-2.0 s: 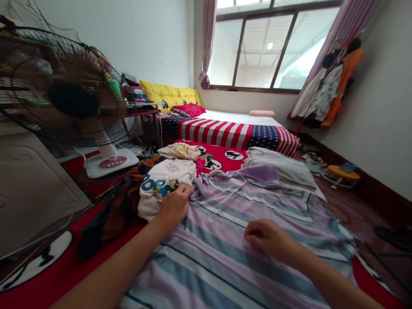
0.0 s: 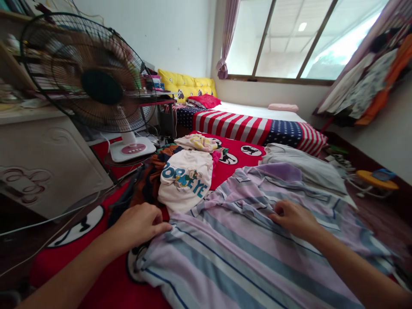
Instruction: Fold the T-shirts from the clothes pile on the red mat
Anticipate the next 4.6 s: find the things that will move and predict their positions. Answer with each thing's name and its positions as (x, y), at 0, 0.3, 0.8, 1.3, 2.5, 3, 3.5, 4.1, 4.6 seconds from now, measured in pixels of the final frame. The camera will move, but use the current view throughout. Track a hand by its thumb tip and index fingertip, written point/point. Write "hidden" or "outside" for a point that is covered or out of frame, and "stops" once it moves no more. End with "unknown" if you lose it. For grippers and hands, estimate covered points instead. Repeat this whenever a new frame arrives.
lilac and blue striped polo shirt: (257, 236) (259, 241) (284, 250) (294, 253) (273, 224) (273, 220) (279, 224) (279, 238) (283, 245)
left hand: (171, 222)/(161, 225) (176, 243)/(170, 237) (206, 228)/(203, 226) outside (270, 219)/(270, 205) (270, 220)/(271, 204) (269, 221)/(270, 202) (268, 219)/(264, 200) (267, 223)/(266, 203)
right hand: (270, 213)/(277, 216) (263, 204)/(261, 199) (270, 158)/(268, 153) (299, 206)/(297, 202) (251, 170)/(254, 171) (253, 159)/(252, 159) (262, 178)/(267, 182) (283, 222)/(278, 214) (323, 225)/(318, 225)

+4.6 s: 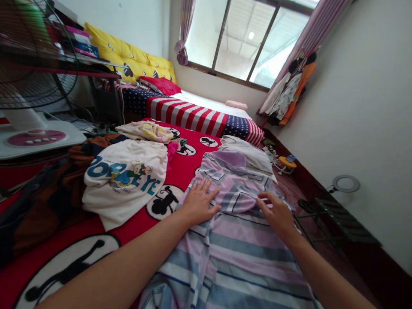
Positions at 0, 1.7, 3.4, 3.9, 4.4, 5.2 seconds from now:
lilac and blue striped polo shirt: (232, 223) (234, 225) (237, 237) (215, 225) (218, 216) (221, 214)
left hand: (220, 207)/(220, 189) (226, 204)/(229, 193) (241, 171)/(247, 172) (215, 176)/(222, 176) (217, 175)/(222, 178) (231, 190)/(219, 172)
right hand: (259, 200)/(256, 200) (283, 188)/(284, 188) outside/(284, 306) unknown

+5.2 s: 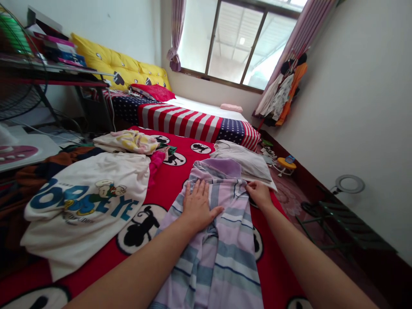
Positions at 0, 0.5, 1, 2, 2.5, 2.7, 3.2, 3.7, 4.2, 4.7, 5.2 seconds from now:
lilac and blue striped polo shirt: (216, 232) (210, 243) (210, 243) (206, 276) (207, 265) (207, 265) (207, 265) (207, 265) (215, 236) (216, 229) (217, 227)
left hand: (224, 205)/(211, 183) (218, 202)/(209, 183) (202, 224)/(200, 224) outside (191, 253)/(202, 223) (190, 265)/(195, 230) (201, 303)/(200, 246) (203, 253)/(207, 230) (212, 207)/(208, 209) (213, 212)/(210, 207) (211, 212)/(207, 190)
right hand: (248, 184)/(249, 184) (252, 251)/(248, 242) outside outside (209, 295)/(201, 294) (212, 238)/(204, 233) (215, 224)/(210, 218) (211, 264)/(209, 265) (239, 193)/(235, 191) (220, 182)/(219, 181) (219, 173)/(217, 169)

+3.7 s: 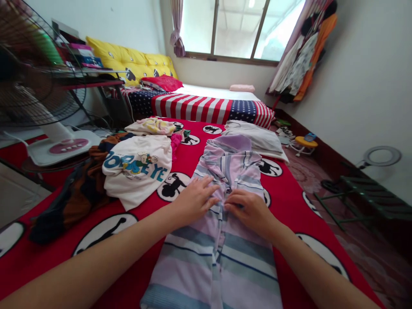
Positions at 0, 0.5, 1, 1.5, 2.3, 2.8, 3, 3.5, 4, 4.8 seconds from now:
lilac and blue striped polo shirt: (223, 204) (228, 192) (229, 189) (230, 189) (230, 187) stops
left hand: (219, 199)/(222, 186) (225, 172)/(222, 175) (226, 176)/(223, 174) (225, 177)/(220, 160) (226, 177)/(223, 167) stops
right hand: (226, 206)/(224, 207) (248, 160)/(245, 160) (231, 155)/(230, 155) (230, 147)/(228, 144) (222, 157)/(221, 157) (218, 145)/(216, 144) (214, 144)/(213, 144) (215, 140)/(215, 142) (212, 139)/(212, 138) (209, 139)/(205, 138)

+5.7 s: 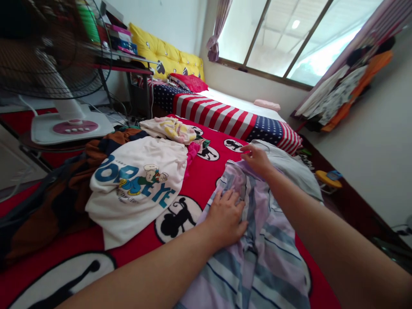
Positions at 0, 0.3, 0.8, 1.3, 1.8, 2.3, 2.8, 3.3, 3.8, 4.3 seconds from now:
lilac and blue striped polo shirt: (250, 233) (252, 239) (246, 271) (246, 271) (246, 271) (250, 247) (253, 230) (253, 235) (261, 238) (261, 238)
left hand: (249, 222)/(246, 205) (247, 221)/(245, 205) (241, 213)/(245, 203) (213, 231)/(225, 233) outside unknown
right hand: (242, 155)/(239, 152) (286, 180)/(285, 181) (293, 224)/(288, 212) outside outside unknown

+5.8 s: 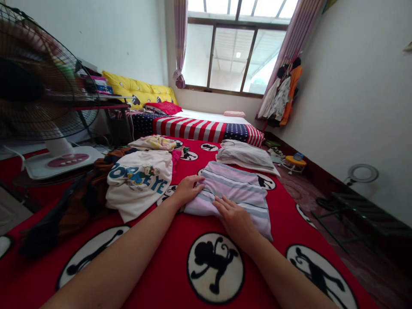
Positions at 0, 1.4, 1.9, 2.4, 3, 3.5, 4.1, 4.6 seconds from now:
lilac and blue striped polo shirt: (232, 196) hidden (237, 197) (236, 195) (239, 191) (230, 209) stops

